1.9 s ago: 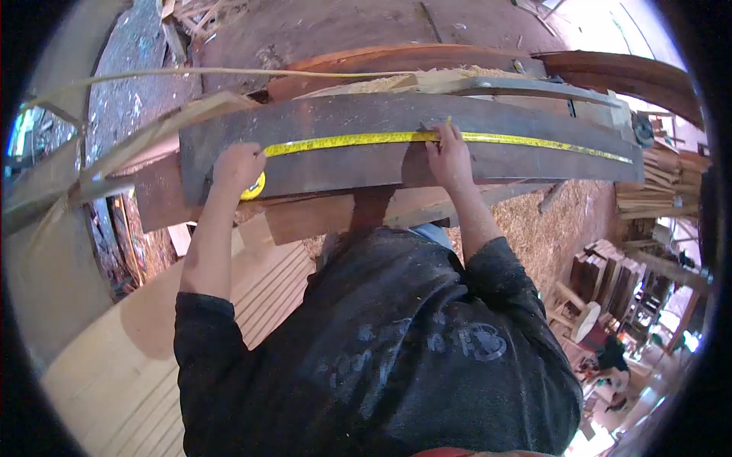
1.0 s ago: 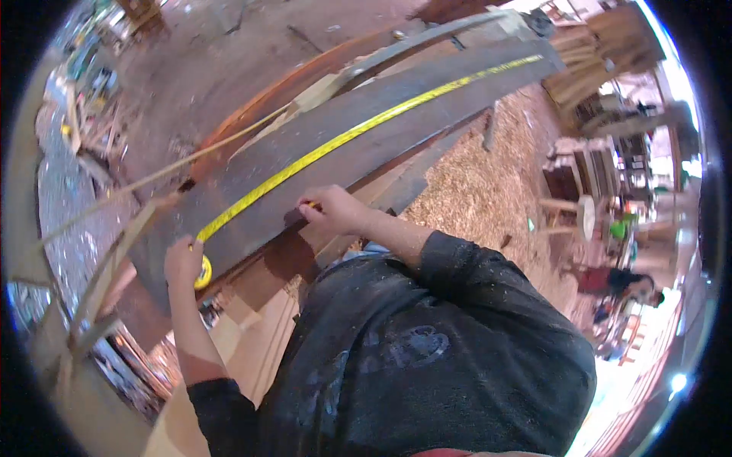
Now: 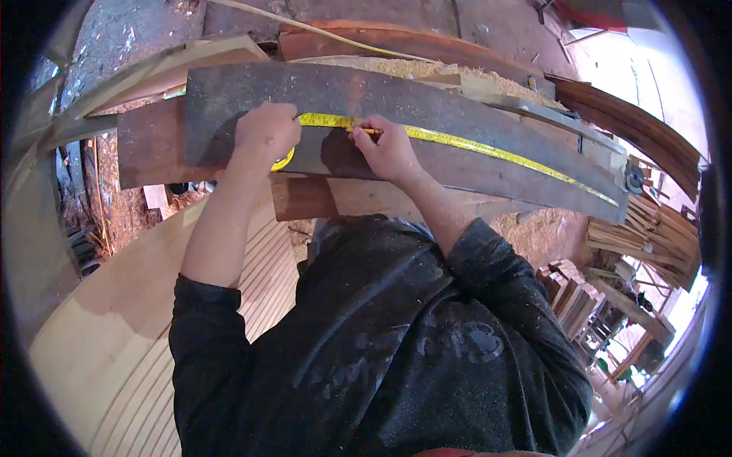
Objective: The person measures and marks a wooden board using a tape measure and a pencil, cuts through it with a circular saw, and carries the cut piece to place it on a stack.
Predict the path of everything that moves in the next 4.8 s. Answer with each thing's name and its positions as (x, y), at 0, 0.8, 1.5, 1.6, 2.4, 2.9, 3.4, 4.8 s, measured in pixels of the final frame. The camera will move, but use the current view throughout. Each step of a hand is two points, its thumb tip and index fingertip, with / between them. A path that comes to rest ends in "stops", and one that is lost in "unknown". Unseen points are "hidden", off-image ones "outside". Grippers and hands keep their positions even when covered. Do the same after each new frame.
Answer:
yellow tape measure: (281, 160) (281, 172) (324, 249) (323, 251) (317, 249) (319, 211) (311, 209) (309, 209)
yellow pencil: (366, 130) (388, 135) (363, 151) (371, 123) (360, 98) (374, 132) (410, 212) (365, 97)
left hand: (291, 122)/(288, 123) (300, 140)/(294, 143) (355, 228)/(345, 230) (354, 227)/(345, 233) (354, 224)/(344, 225) (322, 190)/(311, 186) (292, 190)/(283, 184) (197, 131)/(184, 130)
right hand: (356, 133)/(359, 131) (365, 134)/(363, 134) (351, 149)/(349, 146) (357, 121)/(355, 118) (354, 100)/(353, 96) (359, 132)/(358, 137) (395, 208)/(394, 220) (350, 94)/(354, 97)

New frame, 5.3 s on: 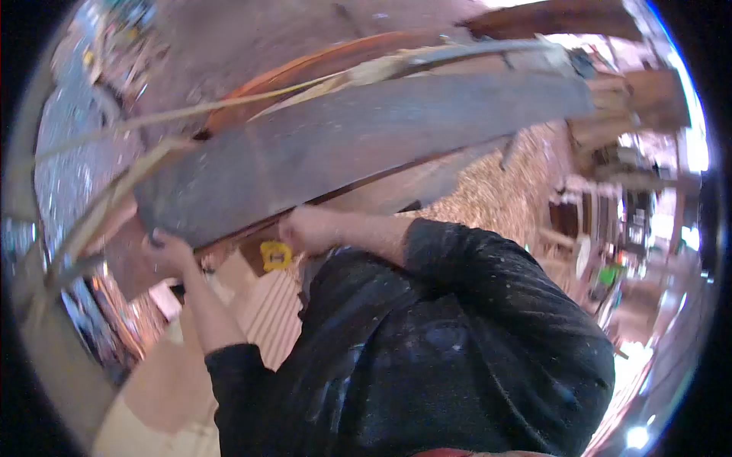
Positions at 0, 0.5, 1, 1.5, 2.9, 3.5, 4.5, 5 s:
yellow pencil: (357, 182) (435, 218) (549, 288) (602, 327) hidden hidden hidden hidden
left hand: (156, 229)/(148, 234) (153, 233)/(149, 238) (397, 168)/(385, 155) (477, 212)/(470, 208) (549, 158)/(542, 159) (548, 129)/(545, 129) (579, 115)/(572, 112) (583, 112)/(574, 108)
right hand: (289, 240)/(290, 240) (431, 224)/(429, 221) (486, 251)/(484, 252) (602, 323)/(603, 319) (670, 211)/(674, 210) (578, 202)/(576, 204) (592, 138)/(592, 139) (595, 85)/(592, 80)

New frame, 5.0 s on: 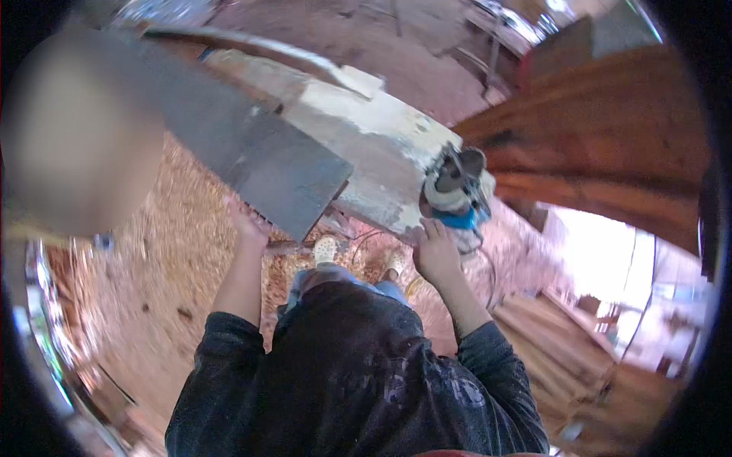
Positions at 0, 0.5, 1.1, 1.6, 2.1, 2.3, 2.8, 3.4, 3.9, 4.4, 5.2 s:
long dark wooden board: (212, 120) (221, 127) (224, 127) (238, 134) (347, 162) (394, 177) (278, 118) stops
blue circular saw: (455, 189) (455, 189) (457, 185) (527, 302) (517, 327) (514, 334) (502, 309) (430, 345) (371, 314) (298, 266) (213, 114)
left hand: (230, 196)/(250, 194) (261, 199)/(262, 197) (264, 198)/(278, 194) (260, 188)/(267, 191) (388, 233)/(394, 235) (444, 249)/(452, 257) (439, 279)/(427, 275) (230, 326)/(232, 325) (215, 202)/(215, 198) (247, 72)/(250, 63) (263, 58)/(265, 51)
right hand: (419, 244)/(420, 225) (423, 239)/(421, 226) (445, 221)/(445, 212) (513, 299)/(518, 299) (500, 338)/(503, 338) (503, 331)/(506, 328) (490, 314)/(493, 314) (420, 352)/(428, 352) (360, 317)/(365, 323) (300, 283)/(309, 288) (213, 152)/(232, 151)

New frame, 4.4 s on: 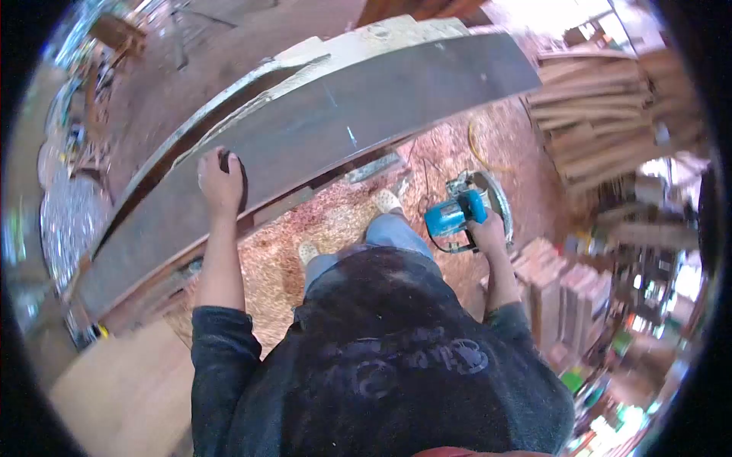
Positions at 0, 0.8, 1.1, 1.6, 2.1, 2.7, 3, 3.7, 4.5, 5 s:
blue circular saw: (467, 213) (293, 205) (292, 204) (297, 202) (296, 198) (298, 202) (297, 202) (295, 204) (295, 209) (298, 210)
left hand: (231, 156)/(222, 148) (221, 134)/(210, 131) (220, 134)/(211, 131) (220, 136)/(210, 134) (221, 140)/(211, 138) (225, 147)/(215, 147) (228, 152)/(217, 151) (231, 160)/(218, 157) (233, 172)/(220, 168) (236, 179)/(223, 177)
right hand: (470, 222)/(474, 218) (334, 230)/(345, 208) (335, 233)/(345, 208) (336, 231)/(348, 211) (336, 230)/(344, 213) (344, 228)/(348, 214) (342, 228)/(349, 215) (342, 227)/(350, 215) stops

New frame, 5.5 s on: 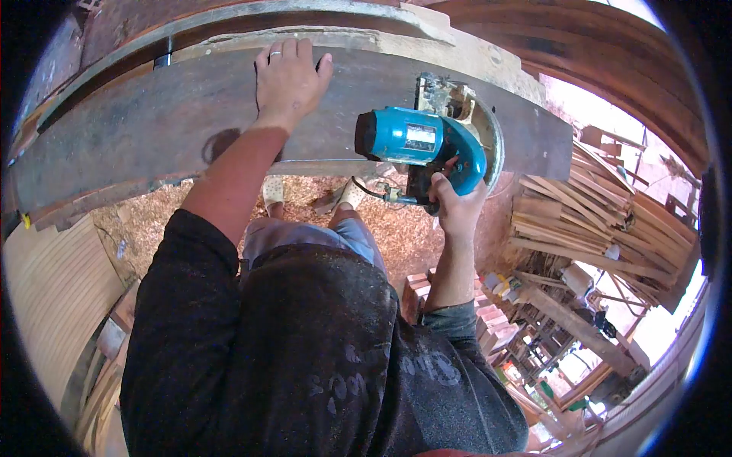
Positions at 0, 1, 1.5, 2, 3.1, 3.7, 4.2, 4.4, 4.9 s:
left hand: (326, 59)/(307, 45) (323, 79)/(300, 63) (322, 86)/(298, 70) (322, 96)/(298, 78) (320, 115)/(297, 95) (322, 126)/(299, 109) (323, 136)/(303, 118) (322, 136)/(301, 121) (325, 118)/(305, 100)
right hand: (436, 173)/(448, 163) (439, 176)/(451, 163) (440, 177)/(453, 163) (441, 175)/(453, 164) (443, 177)/(454, 163) (446, 174)/(456, 153) stops

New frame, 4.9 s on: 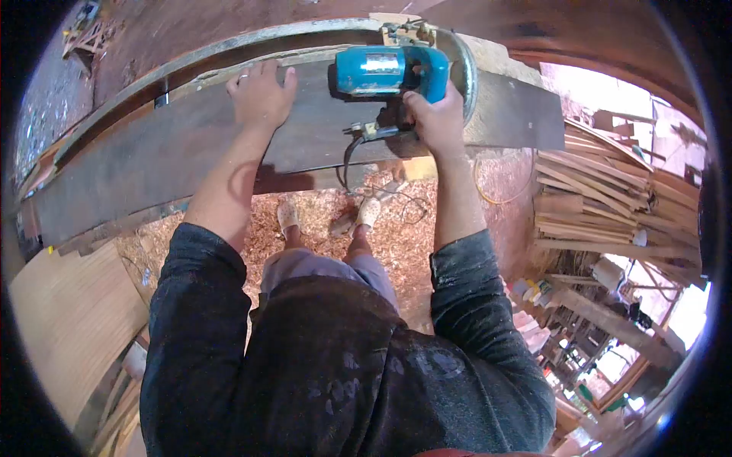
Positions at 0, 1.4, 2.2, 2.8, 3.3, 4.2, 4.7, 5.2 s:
blue circular saw: (406, 75) (345, 101) (350, 97) (350, 97) (350, 97) (350, 97) hidden hidden
short dark wooden board piece: (517, 112) (517, 112) (517, 112) (522, 124) (531, 132) (600, 182) (585, 252) (566, 293)
left hand: (290, 71)/(274, 63) (173, 206)/(166, 198) (363, 240)/(360, 234) (436, 118)/(422, 119) (445, 161)/(425, 158) (568, 163)/(545, 154) (595, 240)/(593, 233) (564, 290)/(570, 281)
right hand: (409, 94)/(416, 74) (276, 140)/(282, 130) (433, 260)/(437, 247) (521, 288)/(521, 285) (519, 263)/(516, 260) (581, 173)/(565, 168) (545, 258)/(537, 255) (491, 289)/(484, 286)

